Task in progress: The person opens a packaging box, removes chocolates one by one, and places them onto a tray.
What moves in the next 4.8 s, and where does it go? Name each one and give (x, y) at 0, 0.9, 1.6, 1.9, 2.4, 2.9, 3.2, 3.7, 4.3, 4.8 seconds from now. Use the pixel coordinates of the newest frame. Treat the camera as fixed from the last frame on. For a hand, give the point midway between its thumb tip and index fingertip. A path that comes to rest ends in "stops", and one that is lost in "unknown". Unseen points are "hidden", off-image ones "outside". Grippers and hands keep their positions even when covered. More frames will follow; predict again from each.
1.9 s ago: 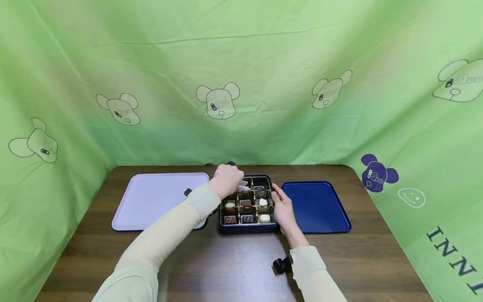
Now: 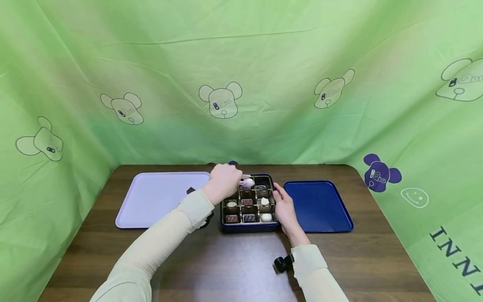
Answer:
small pink tongs: (246, 181) (220, 173) (196, 175) (193, 176) (193, 179) (192, 182) (192, 182) (192, 181) (202, 171) (222, 171)
white oval chocolate: (250, 182) (227, 173) (203, 173) (200, 174) (199, 177) stops
left hand: (247, 182) (226, 177) (203, 178) (200, 180) (199, 184) (199, 187) (198, 187) (199, 185) (209, 175) (228, 174)

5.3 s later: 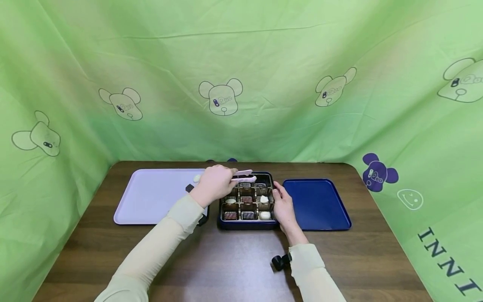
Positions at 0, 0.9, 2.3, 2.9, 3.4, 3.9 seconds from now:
small pink tongs: (244, 176) (257, 181) (265, 184) (262, 183) (261, 177) (257, 170)
dark oval chocolate: (260, 186) hidden hidden hidden (265, 177) (263, 169)
left hand: (250, 177) (262, 182) (272, 181) (268, 180) (265, 178) (262, 173)

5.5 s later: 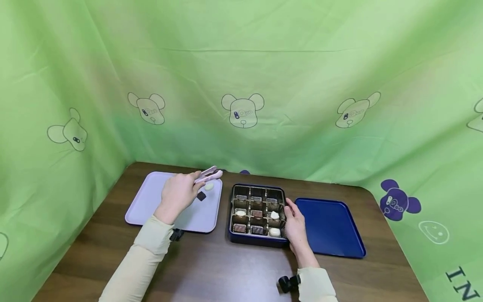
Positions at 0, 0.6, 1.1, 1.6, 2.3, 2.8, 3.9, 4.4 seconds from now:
small pink tongs: (208, 175) (196, 193) (195, 204) (196, 206) (195, 204) (201, 198) (235, 206) (238, 208)
dark oval chocolate: (215, 172) (203, 190) (202, 201) (202, 204) stops
left hand: (216, 178) (203, 196) (202, 207) (202, 210) (202, 208) (208, 201) (239, 209) (243, 209)

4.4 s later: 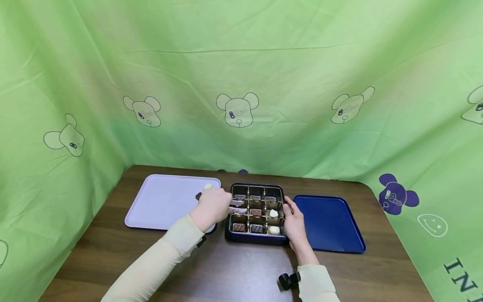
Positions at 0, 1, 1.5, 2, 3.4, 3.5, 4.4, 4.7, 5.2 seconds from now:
small pink tongs: (237, 207) (240, 209) (240, 209) (240, 208) (233, 197) (232, 196) (206, 193) (198, 192) (188, 194)
white oval chocolate: hidden hidden hidden (240, 210) (238, 200) (237, 198) (213, 192) (205, 192) (196, 194)
left hand: (241, 209) (244, 204) (246, 203) (244, 202) (237, 199) (236, 197) (213, 195) (206, 194) (197, 196)

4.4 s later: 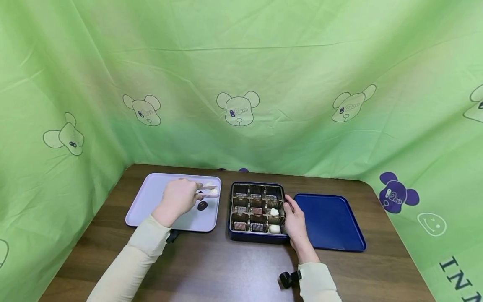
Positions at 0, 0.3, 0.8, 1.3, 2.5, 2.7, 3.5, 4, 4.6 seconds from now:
small pink tongs: (207, 192) (198, 191) (189, 193) (181, 195) (178, 202) (179, 202) (178, 196) (198, 186) (232, 195)
white oval chocolate: (214, 191) (206, 191) (197, 193) (189, 195) (186, 202) stops
left hand: (214, 194) (207, 193) (197, 196) (189, 198) (186, 203) (187, 203) (188, 197) (207, 188) (238, 197)

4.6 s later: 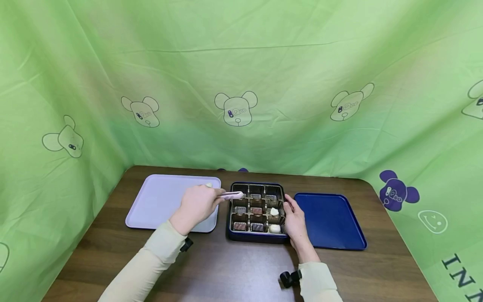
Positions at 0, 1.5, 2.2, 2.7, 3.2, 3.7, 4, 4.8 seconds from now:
small pink tongs: (231, 195) (258, 210) (258, 210) (258, 206) (258, 201) (253, 194) (248, 190) (226, 183)
brown rectangular chocolate: (257, 211) hidden hidden (260, 207) (261, 201) (258, 193) (254, 188) (232, 181)
left hand: (238, 197) (261, 207) (261, 207) (259, 203) (256, 200) (254, 197) (251, 192) (232, 186)

